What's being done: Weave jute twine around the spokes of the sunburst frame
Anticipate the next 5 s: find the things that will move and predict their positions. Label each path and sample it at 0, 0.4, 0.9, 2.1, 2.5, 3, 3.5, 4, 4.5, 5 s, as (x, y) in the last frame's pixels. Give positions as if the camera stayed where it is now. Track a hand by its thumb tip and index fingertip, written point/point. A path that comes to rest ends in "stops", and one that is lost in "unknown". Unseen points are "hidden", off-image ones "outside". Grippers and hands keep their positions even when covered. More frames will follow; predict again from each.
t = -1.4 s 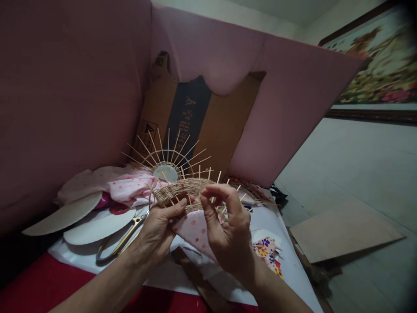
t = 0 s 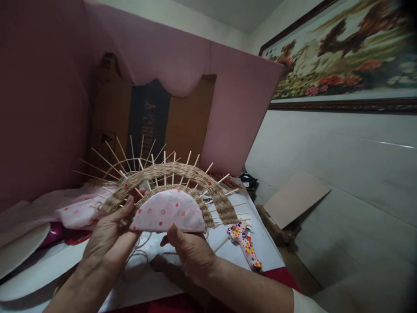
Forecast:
jute-woven sunburst frame with pink dotted center: (168, 194) (176, 189) (202, 176) (219, 185) (217, 187) (225, 195) (223, 199) (220, 201) (212, 200) (199, 194)
left hand: (140, 199)/(137, 185) (139, 201)/(138, 187) (168, 209)/(169, 215) (175, 201)/(178, 192) (178, 203)/(182, 210) (178, 216)/(180, 231) (177, 217)/(174, 227) (175, 217)/(167, 228) (174, 217)/(170, 224) (167, 210)/(165, 214)
right hand: (164, 233)/(162, 228) (174, 215)/(168, 214) (199, 193)/(198, 192) (229, 198)/(229, 194) (229, 201)/(228, 198) (221, 211)/(214, 216) (217, 219)/(206, 223) (211, 223)/(204, 226) (207, 216)/(199, 222) (196, 205)/(187, 212)

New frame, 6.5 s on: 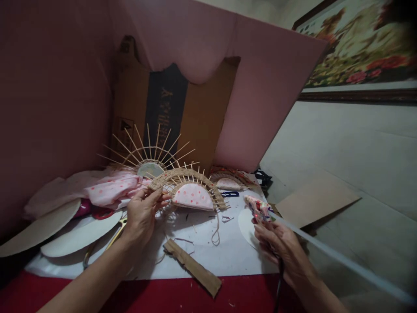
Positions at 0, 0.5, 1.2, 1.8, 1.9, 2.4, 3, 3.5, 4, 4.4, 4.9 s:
jute-woven sunburst frame with pink dotted center: (190, 187) (184, 173) (190, 173) (190, 174) (190, 175) (190, 174) (190, 175) (191, 177) (193, 188) (195, 186) (194, 183)
floral hot glue gun: (259, 211) (181, 188) (181, 193) (184, 195) (184, 196) (187, 196) (189, 196) (227, 194) (250, 193) (253, 228) (244, 228)
left hand: (166, 189)/(161, 191) (171, 192)/(165, 191) (178, 201)/(173, 196) (179, 201)/(174, 198) (179, 202)/(174, 199) (180, 202)/(176, 198) (180, 201)/(175, 198) (180, 200)/(175, 200) (177, 196)/(172, 196) stops
right hand: (254, 224)/(254, 222) (191, 197)/(196, 215) (197, 201)/(201, 227) (197, 205)/(203, 230) (197, 205)/(203, 230) (195, 207)/(208, 234) (196, 205)/(211, 238) unknown

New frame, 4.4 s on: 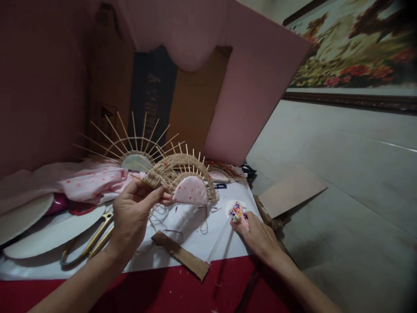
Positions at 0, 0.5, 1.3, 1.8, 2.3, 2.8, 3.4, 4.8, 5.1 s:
jute-woven sunburst frame with pink dotted center: (185, 177) (183, 175) (180, 170) stops
right hand: (238, 221)/(243, 221) (185, 207)/(174, 201) (168, 192)/(160, 189) (164, 193)/(158, 188) (168, 195)/(159, 189) (168, 195)/(157, 185) (170, 193)/(160, 185) (176, 192)/(172, 170) (183, 187)/(182, 167)

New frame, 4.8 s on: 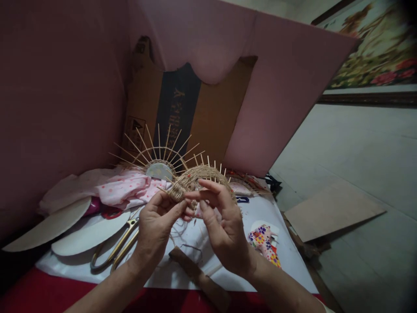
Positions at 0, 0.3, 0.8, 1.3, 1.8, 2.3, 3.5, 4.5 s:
jute-woven sunburst frame with pink dotted center: (203, 183) (201, 184) (199, 194) (203, 200) (208, 198) (220, 198) (225, 203) (225, 202)
left hand: (188, 202)/(183, 197) (188, 202)/(184, 197) (180, 201)/(177, 196) (177, 202)/(175, 202) (178, 198)/(178, 200) (180, 200)/(182, 202) (183, 209)/(183, 203) (181, 207)/(183, 204)
right hand: (200, 207)/(196, 184) (207, 204)/(207, 181) (219, 193)/(221, 192) (225, 213)/(221, 228) (211, 220)/(209, 222) (222, 219)/(218, 221) (231, 227)/(217, 224) (233, 229)/(218, 225)

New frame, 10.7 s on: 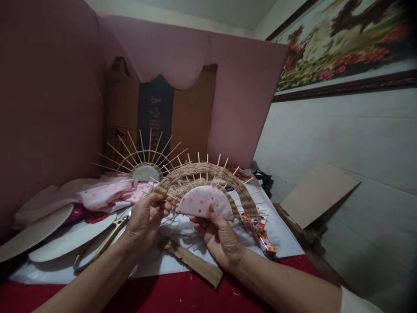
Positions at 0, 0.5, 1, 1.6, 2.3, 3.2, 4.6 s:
jute-woven sunburst frame with pink dotted center: (204, 189) (204, 189) (205, 189) (205, 189) (206, 188) (214, 179) (211, 180)
left hand: (165, 198)/(166, 195) (164, 197)/(164, 196) (159, 188)/(163, 188) (162, 190)/(164, 192) (161, 185)/(165, 190) (155, 187)/(153, 195) (167, 187)/(170, 185)
right hand: (207, 207)/(203, 207) (206, 208)/(205, 207) (207, 206)/(205, 205) (208, 206)/(205, 206) (210, 204)/(205, 205) (225, 195)/(220, 194) (224, 194)/(218, 195)

